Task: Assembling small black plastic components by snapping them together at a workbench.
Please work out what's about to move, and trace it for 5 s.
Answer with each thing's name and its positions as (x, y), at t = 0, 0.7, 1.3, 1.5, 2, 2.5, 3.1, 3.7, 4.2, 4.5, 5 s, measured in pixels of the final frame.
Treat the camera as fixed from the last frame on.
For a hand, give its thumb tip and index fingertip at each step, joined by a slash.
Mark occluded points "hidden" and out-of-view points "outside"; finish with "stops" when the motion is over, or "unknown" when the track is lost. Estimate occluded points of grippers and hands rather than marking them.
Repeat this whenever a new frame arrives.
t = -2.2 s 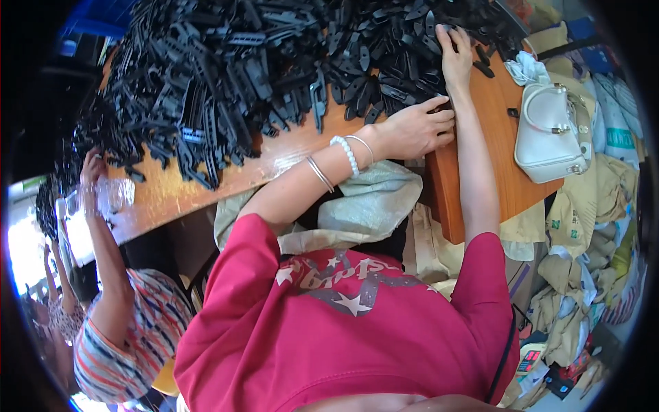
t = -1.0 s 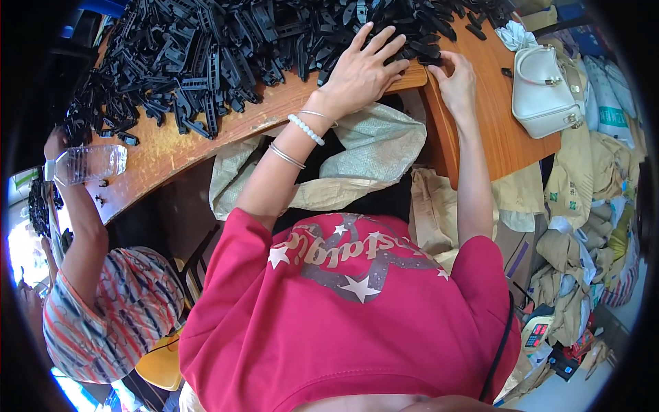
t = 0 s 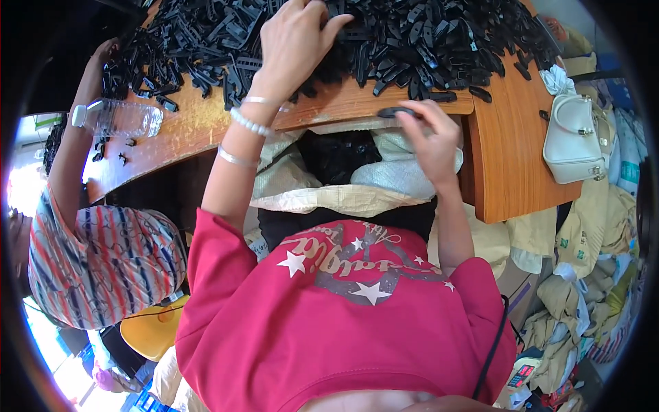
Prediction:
short black oval plastic piece: (396, 112) (364, 123) (368, 123) (370, 129) hidden hidden hidden hidden hidden hidden hidden
long black plastic clip: hidden (361, 99) (358, 111) (366, 120) hidden hidden hidden hidden hidden hidden hidden
short black oval plastic piece: (442, 97) (442, 97) (442, 97) (442, 97) (442, 97) (453, 101) (374, 139) (371, 129) (348, 127) hidden hidden
long black plastic clip: hidden hidden hidden hidden hidden hidden (367, 109) (366, 116) (343, 123) hidden hidden
left hand: (344, 17)/(323, 17) (355, 97)/(358, 92) (366, 136)/(359, 105) (368, 146)/(370, 114) (344, 128)/(343, 108) (327, 57)/(330, 47) (359, 117)/(360, 106) (367, 143)/(363, 108) (352, 138)/(350, 116) (255, 58)/(274, 87) outside/(267, 5)
right hand: (401, 115)/(404, 105) (383, 127)/(382, 113) (382, 124)/(389, 105) (379, 137)/(385, 106) (446, 104)/(450, 92) (445, 105)/(452, 89) (383, 135)/(380, 123) (376, 136)/(383, 123) (381, 101)/(384, 97) (402, 58)/(404, 45) (391, 46)/(395, 34)

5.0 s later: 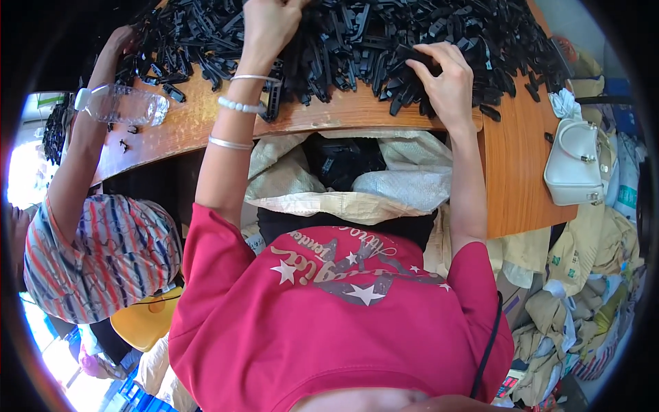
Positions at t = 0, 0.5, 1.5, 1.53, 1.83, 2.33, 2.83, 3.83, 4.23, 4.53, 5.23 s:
short black oval plastic piece: (414, 55) (381, 102) hidden hidden hidden hidden hidden hidden hidden hidden hidden
short black oval plastic piece: hidden hidden hidden hidden (423, 96) (378, 132) (390, 128) (371, 127) hidden hidden hidden
long black plastic clip: hidden hidden hidden hidden (290, 51) (363, 139) (384, 112) (361, 120) hidden hidden hidden
short black oval plastic piece: hidden hidden hidden hidden hidden hidden hidden hidden (413, 55) (400, 75) (373, 124)
long black plastic clip: hidden hidden hidden hidden hidden hidden hidden hidden (289, 101) (294, 93) (362, 114)
left hand: outside/(292, 1) (373, 91)/(377, 94) (320, 92)/(314, 89) (305, 71)/(303, 70) (294, 56)/(282, 55) (361, 126)/(363, 122) (363, 123)/(380, 107) (366, 136)/(365, 99) (304, 54)/(301, 61) (310, 50)/(301, 53) (366, 131)/(362, 120)
right hand: (412, 59)/(418, 47) (398, 112)/(395, 91) (418, 102)/(412, 88) (418, 100)/(411, 87) (416, 90)/(413, 76) (380, 142)/(377, 125) (400, 134)/(403, 119) (381, 129)/(389, 113) (411, 56)/(413, 48) (401, 86)/(400, 69) (382, 134)/(383, 117)

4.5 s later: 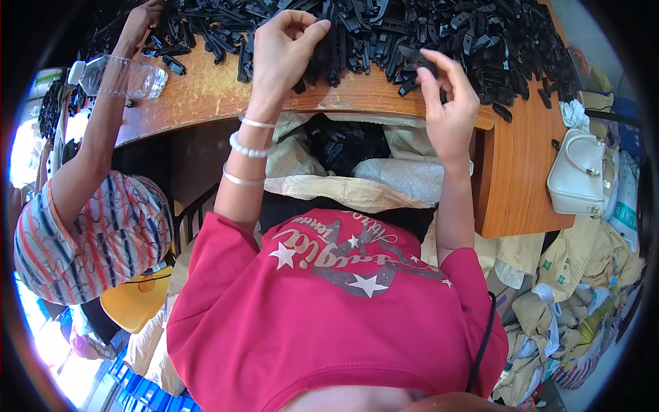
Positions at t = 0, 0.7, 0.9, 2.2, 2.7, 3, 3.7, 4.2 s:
short black oval plastic piece: (420, 62) (387, 108) (380, 115) hidden hidden hidden hidden hidden
long black plastic clip: (305, 68) (376, 96) (377, 100) hidden hidden hidden hidden hidden
short black oval plastic piece: hidden hidden hidden (412, 101) (401, 104) (400, 109) hidden hidden
long black plastic clip: hidden hidden hidden (364, 58) (395, 88) (397, 95) hidden hidden
long black plastic clip: hidden hidden hidden hidden hidden hidden (340, 116) (330, 68)
left hand: (327, 25)/(316, 27) (379, 114)/(375, 103) (376, 126)/(373, 96) (363, 67)/(363, 58) (399, 116)/(393, 90) (393, 125)/(392, 92) (321, 75)/(337, 107) (328, 36)/(305, 48)
right hand: (420, 73)/(421, 56) (395, 119)/(398, 102) (393, 119)/(401, 94) (417, 103)/(420, 94) (413, 114)/(422, 97) (403, 115)/(422, 76) (424, 78)/(425, 65) (410, 78)/(414, 62)

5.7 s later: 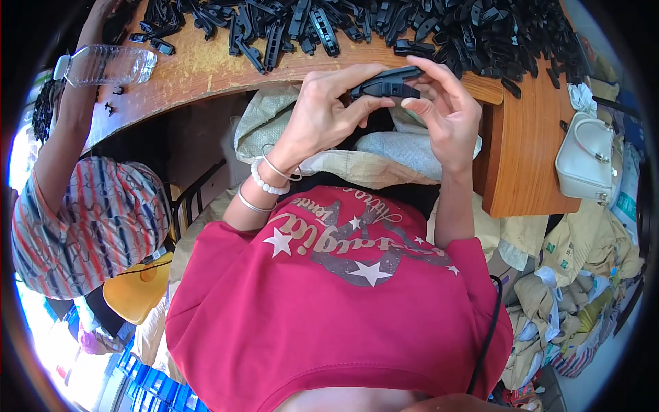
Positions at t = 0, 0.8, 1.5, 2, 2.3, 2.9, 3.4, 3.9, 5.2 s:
short black oval plastic piece: (414, 46) (413, 46) (400, 72) (383, 91) hidden hidden hidden hidden hidden
long black plastic clip: (324, 32) (325, 20) (393, 58) (376, 83) hidden hidden hidden hidden hidden
short black oval plastic piece: hidden hidden hidden (411, 56) (408, 53) (408, 86) (399, 86) (362, 111) hidden
long black plastic clip: hidden hidden hidden hidden (309, 36) (358, 59) (392, 73) (358, 103) hidden
short black oval plastic piece: hidden hidden hidden hidden hidden hidden hidden (464, 56) (421, 84)
left hand: (383, 101)/(383, 70) (343, 37)/(320, 35) (383, 74)/(384, 65) (381, 104)/(381, 74) (314, 26)/(295, 23) (376, 70)/(359, 45) (393, 101)/(390, 70) (366, 118)/(366, 93) (379, 73)/(384, 61)
right hand: (406, 93)/(419, 60) (420, 48)/(420, 41) (404, 82)/(401, 60) (395, 96)/(402, 73) (406, 58)/(412, 45) (420, 84)/(413, 61) (412, 91)/(425, 64) (446, 59)/(462, 54) (417, 79)/(418, 59)

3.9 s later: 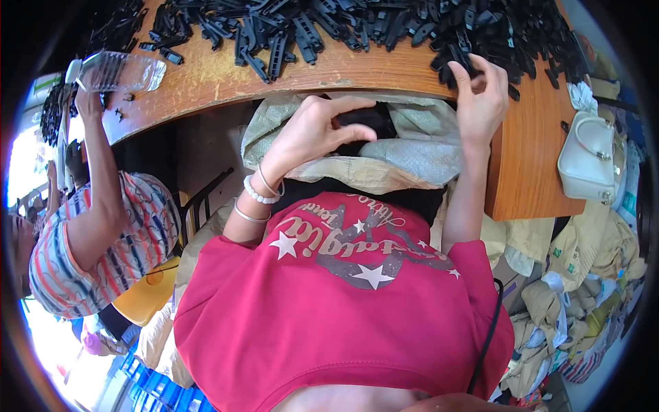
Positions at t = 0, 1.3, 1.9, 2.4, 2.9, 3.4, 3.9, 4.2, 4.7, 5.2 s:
short black oval plastic piece: (464, 64) (421, 94) (393, 92) (374, 120) hidden hidden hidden hidden hidden hidden
long black plastic clip: hidden (383, 69) (387, 80) (373, 110) hidden hidden hidden hidden hidden hidden
short black oval plastic piece: hidden hidden hidden hidden (514, 79) (382, 89) (381, 86) (364, 113) hidden hidden
long black plastic clip: (256, 66) (256, 66) (256, 66) (256, 66) (262, 70) (355, 65) (380, 73) (362, 104) hidden hidden
short black oval plastic piece: hidden hidden hidden hidden hidden hidden hidden hidden (426, 78) (397, 77)
long black plastic clip: hidden hidden hidden hidden hidden hidden hidden hidden outside (369, 45)
left hand: (369, 129)/(368, 104) (380, 84)/(385, 72) (387, 107)/(389, 75) (376, 134)/(371, 109) (259, 72)/(263, 61) (356, 72)/(365, 56) (370, 98)/(378, 67) (367, 119)/(368, 95) outside (366, 46)/(376, 38)
right hand: (447, 67)/(462, 62) (418, 89)/(417, 69) (408, 90)/(420, 64) (467, 86)/(465, 77) (504, 86)/(514, 82) (402, 88)/(397, 73) (392, 92)/(402, 65) (449, 75)/(448, 60) (428, 83)/(437, 75) (412, 85)/(409, 67)

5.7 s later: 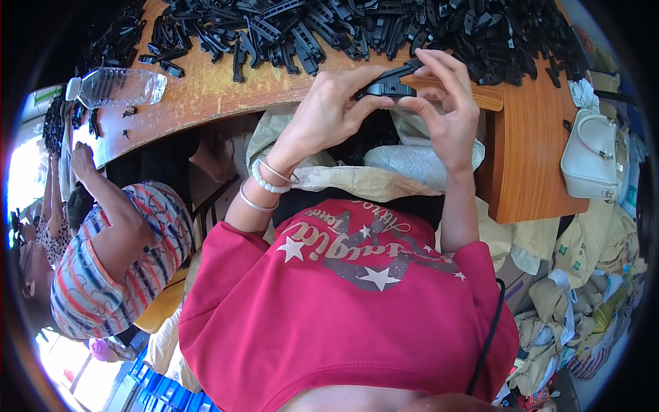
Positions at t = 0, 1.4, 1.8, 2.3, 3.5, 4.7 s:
long black plastic clip: hidden (370, 68) (390, 70) (382, 93) hidden hidden
short black oval plastic piece: hidden hidden hidden hidden (419, 68) (396, 75)
long black plastic clip: hidden hidden hidden hidden (367, 43) (385, 59)
left hand: (391, 101)/(389, 75) (354, 73)/(363, 50) (368, 98)/(388, 54) (384, 120)/(383, 88) (362, 31)/(368, 29) (386, 69)/(389, 65)
right hand: (406, 88)/(416, 59) (405, 92)/(396, 75) (406, 91)/(403, 76) (399, 101)/(401, 85) (415, 71)/(409, 54) (404, 87)/(405, 70)

